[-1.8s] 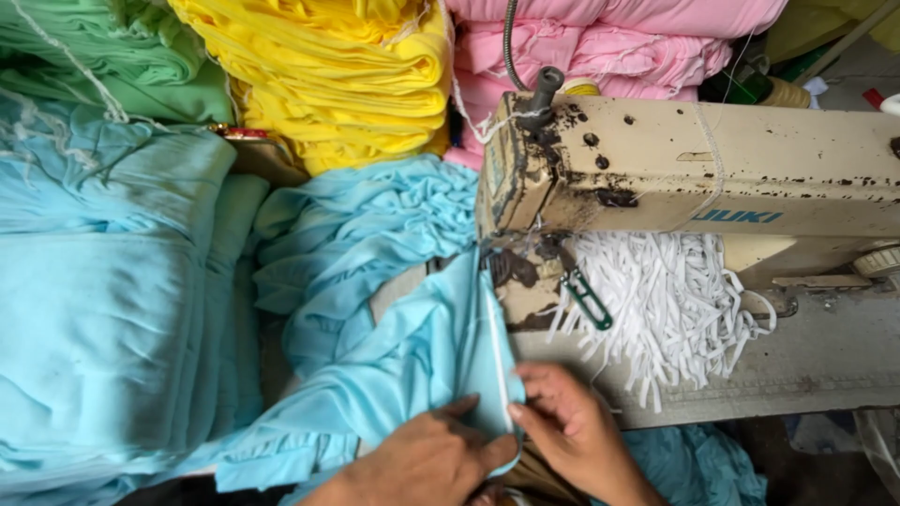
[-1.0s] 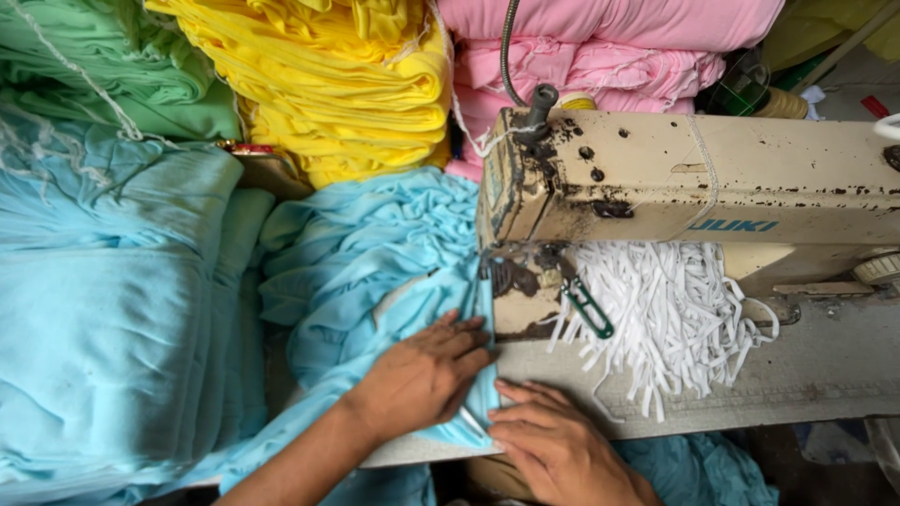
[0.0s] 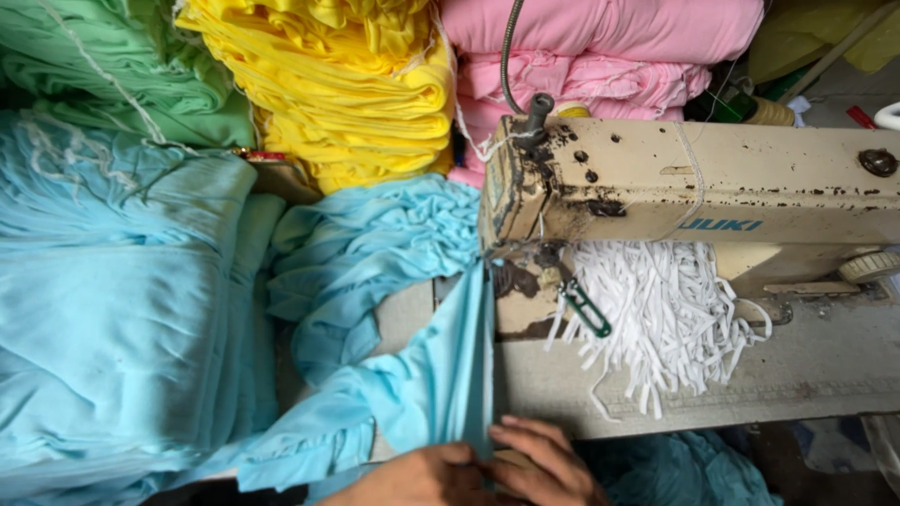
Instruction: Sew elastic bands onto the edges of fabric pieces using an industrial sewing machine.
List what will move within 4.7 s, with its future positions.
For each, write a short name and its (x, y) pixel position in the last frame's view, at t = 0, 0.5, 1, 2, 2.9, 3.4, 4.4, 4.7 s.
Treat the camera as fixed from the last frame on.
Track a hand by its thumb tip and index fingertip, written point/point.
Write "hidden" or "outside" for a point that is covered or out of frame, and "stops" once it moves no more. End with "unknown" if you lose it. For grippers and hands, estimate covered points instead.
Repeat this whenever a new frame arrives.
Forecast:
light blue fabric piece: (401, 394) (393, 373) (387, 338) (378, 368) (385, 311) (363, 275) (306, 328) (306, 328)
light blue fabric piece: hidden hidden hidden hidden hidden hidden (331, 472) (319, 497)
left hand: (480, 481)/(475, 485) (476, 385)/(507, 351) (464, 352)/(488, 320) (476, 365)/(497, 340) (449, 348)/(486, 325) (440, 292)/(458, 279) (392, 432)/(383, 445) (222, 461)/(233, 457)
right hand: (497, 481)/(486, 460) (498, 480)/(501, 482) (491, 418)/(493, 420) (507, 468)/(497, 466) (499, 391)/(486, 384) (453, 349)/(439, 308) (393, 464)/(392, 421) (430, 419)/(428, 406)

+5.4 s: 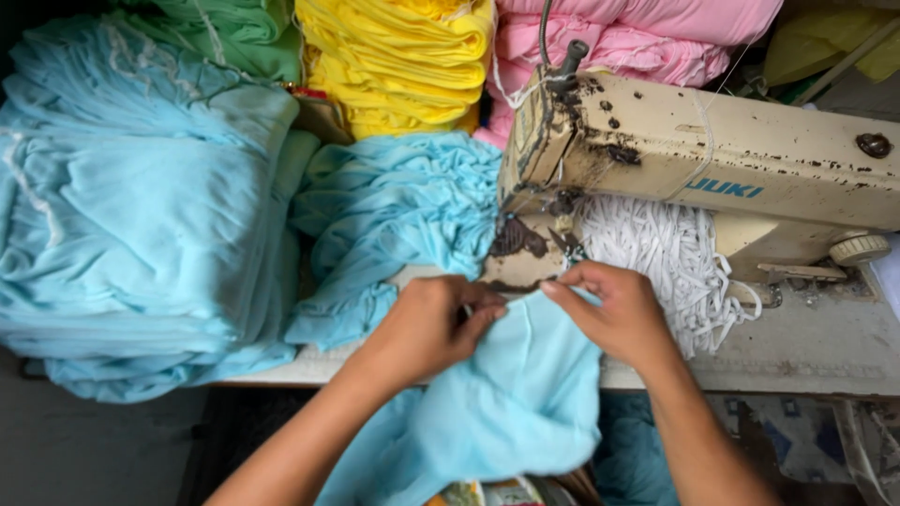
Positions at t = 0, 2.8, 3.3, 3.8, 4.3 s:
light blue fabric piece: (513, 394) (509, 374) (498, 365) (507, 396) (507, 396)
white elastic band: hidden hidden (566, 406) (450, 387) (504, 416)
left hand: (496, 312)/(501, 302) (476, 454)/(474, 432) (530, 414)/(537, 351) (341, 404)/(340, 393) (398, 374)/(410, 377)
right hand: (545, 288)/(550, 284) (668, 292)/(665, 280) (533, 397)/(523, 395) (617, 383)/(616, 370) (643, 367)/(641, 364)

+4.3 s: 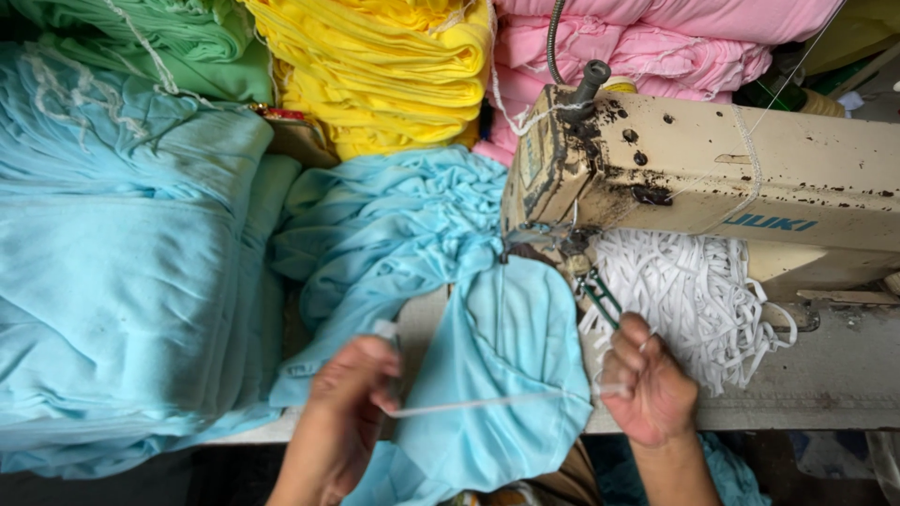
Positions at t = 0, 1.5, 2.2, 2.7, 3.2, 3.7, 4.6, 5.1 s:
light blue fabric piece: (359, 309) (359, 309) (359, 309) (359, 309) (359, 309) (359, 309) (359, 309) (385, 276)
light blue fabric piece: (499, 379) (498, 369) (496, 366) (497, 366) (517, 378) (514, 372) (468, 353) (453, 328)
crumpled bunch of light blue fabric pieces: (390, 218) (390, 218) (390, 218) (390, 218) (390, 218) (390, 218) (390, 218) (414, 192)
white elastic band: (492, 402) (506, 320) (501, 292) (507, 300) (535, 270) (548, 267) (519, 281) (512, 246)
green thread snips: (600, 295) (600, 295) (600, 295) (600, 295) (600, 295) (600, 295) (555, 256) (606, 260)
left hand: (382, 362)/(394, 365) (499, 268)/(496, 263) (480, 271)/(493, 269) (491, 262)/(496, 273) (556, 302)/(522, 247) (543, 300)/(530, 251) (517, 290)/(529, 281) (435, 233)/(419, 159)
right hand: (636, 348)/(635, 345) (517, 275)/(520, 269) (544, 283)/(517, 281) (544, 282)/(518, 276) (825, 298)/(823, 285) (681, 303)/(681, 302) (551, 278)/(566, 264) (571, 303)/(582, 258)

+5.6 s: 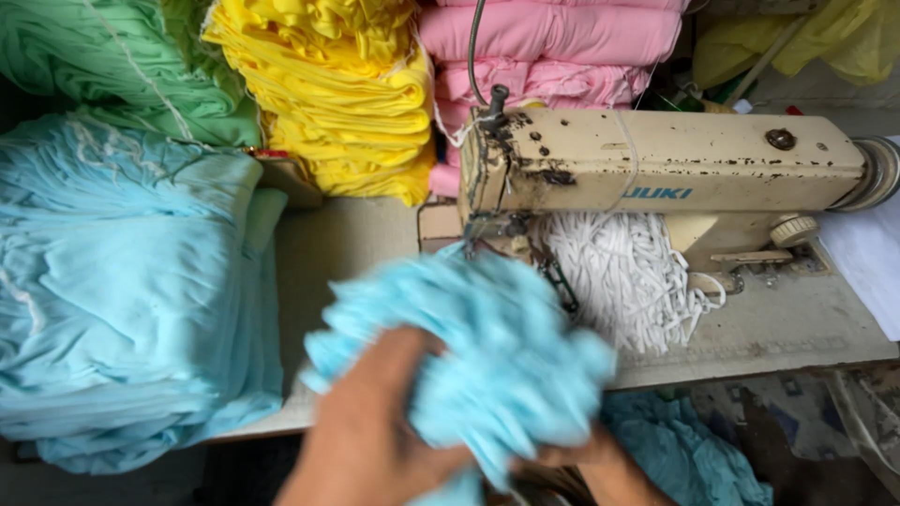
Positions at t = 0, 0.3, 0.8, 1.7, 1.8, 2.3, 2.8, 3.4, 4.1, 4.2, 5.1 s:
light blue fabric piece: (457, 253) (457, 253) (456, 344) (389, 362) (390, 375) (391, 394) (389, 359) (409, 318) (395, 385) (391, 406) (393, 353)
crumpled bunch of light blue fabric pieces: (464, 351) (710, 449) hidden hidden hidden hidden hidden hidden hidden hidden hidden
white elastic band: (468, 301) (468, 301) (468, 301) (473, 313) (481, 347) (452, 347) (473, 400) (440, 317) (474, 366) (489, 384) (471, 399)
left hand: (478, 438)/(448, 348) (556, 481)/(564, 424) (522, 413)/(506, 401) (481, 377)/(472, 373) (486, 453)/(496, 435) (507, 464)/(485, 448) (473, 374)/(492, 351) (432, 354)/(426, 336) (494, 477)/(508, 449) outside/(509, 476) (465, 371)/(479, 346)
right hand: (500, 447)/(506, 375) (700, 480)/(710, 457) (630, 440)/(621, 420) (496, 455)/(499, 469) (510, 439)/(518, 466) (511, 457)/(500, 451) (503, 419)/(491, 419) (482, 348)/(467, 324) (519, 438)/(522, 461) (509, 454)/(509, 410) (496, 410)/(487, 409)

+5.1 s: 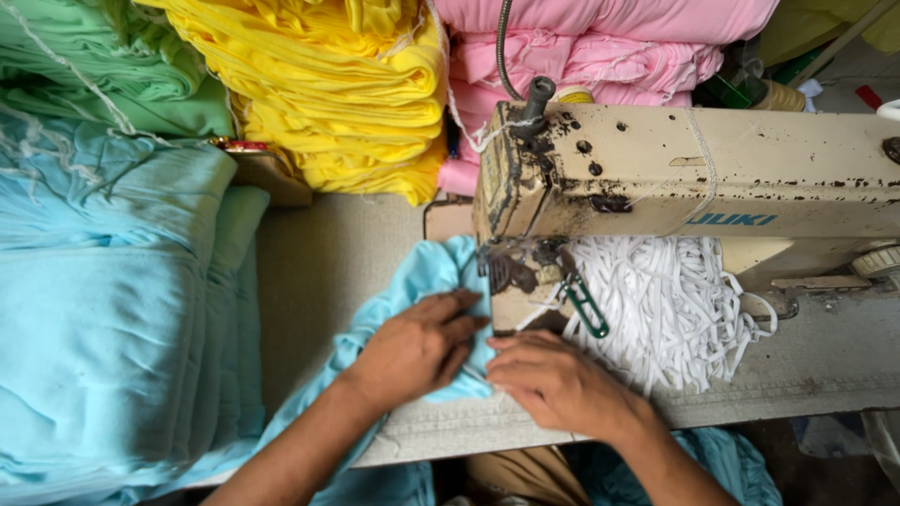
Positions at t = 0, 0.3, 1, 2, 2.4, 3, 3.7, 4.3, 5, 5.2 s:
light blue fabric piece: (394, 323) (399, 284) (402, 343) (394, 355) (388, 324) (389, 321) (391, 356) (387, 313) (388, 348) (387, 350)
white elastic band: (475, 374) (457, 306) hidden (472, 427) (473, 353) (484, 306) hidden hidden hidden hidden
left hand: (469, 343)/(484, 317) (433, 297)/(439, 287) (488, 323)/(469, 304) (478, 378)/(496, 361) (466, 330)/(485, 312) (497, 357)/(468, 366) (508, 411)/(480, 394) (462, 324)/(484, 303) (486, 358)/(469, 351) (464, 351)/(502, 316)
right hand: (500, 383)/(491, 382) (492, 311)/(478, 307) (463, 446)/(486, 436) (497, 443)/(490, 434) (497, 355)/(487, 353) (487, 428)/(504, 418) (507, 447)/(498, 436) (503, 350)/(491, 349) (497, 460)/(493, 460) (500, 475)/(503, 469)

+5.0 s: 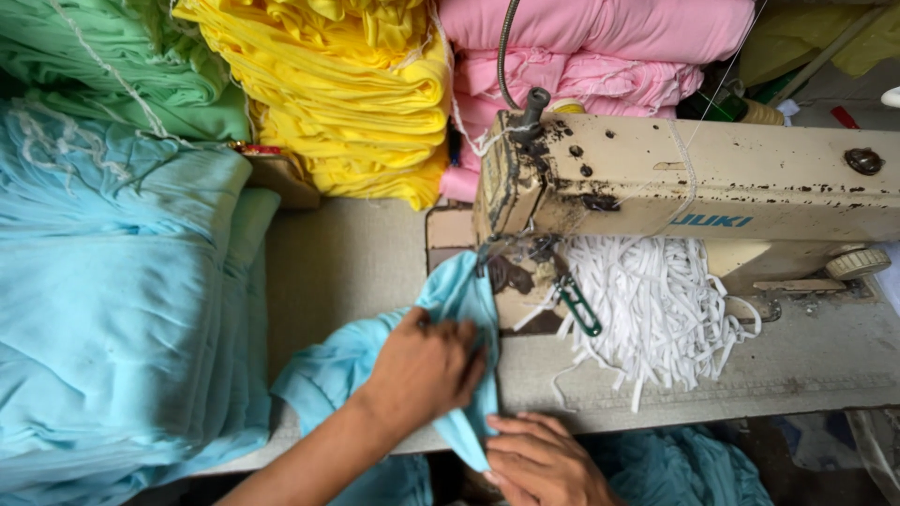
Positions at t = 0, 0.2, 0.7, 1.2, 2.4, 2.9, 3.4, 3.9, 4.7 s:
light blue fabric piece: (387, 351) (387, 354) (393, 332) (386, 333) (353, 283) stops
light blue fabric piece: hidden hidden hidden hidden (351, 471) (320, 488) outside (487, 398) (474, 414)
left hand: (480, 365)/(464, 358) (459, 358)/(496, 325) (456, 329)/(490, 293) (469, 365)/(486, 330) (396, 433)/(390, 426) (221, 494)/(217, 473) (458, 505)/(491, 457) (471, 278)/(468, 271) (482, 412)/(505, 381)
right hand: (491, 465)/(487, 464) (494, 481)/(497, 475) (500, 429)/(498, 427) (493, 405)/(485, 400) (413, 440)/(404, 429) (433, 431)/(437, 404) (543, 489)/(556, 495) (517, 286)/(530, 280) (553, 432)/(547, 429)

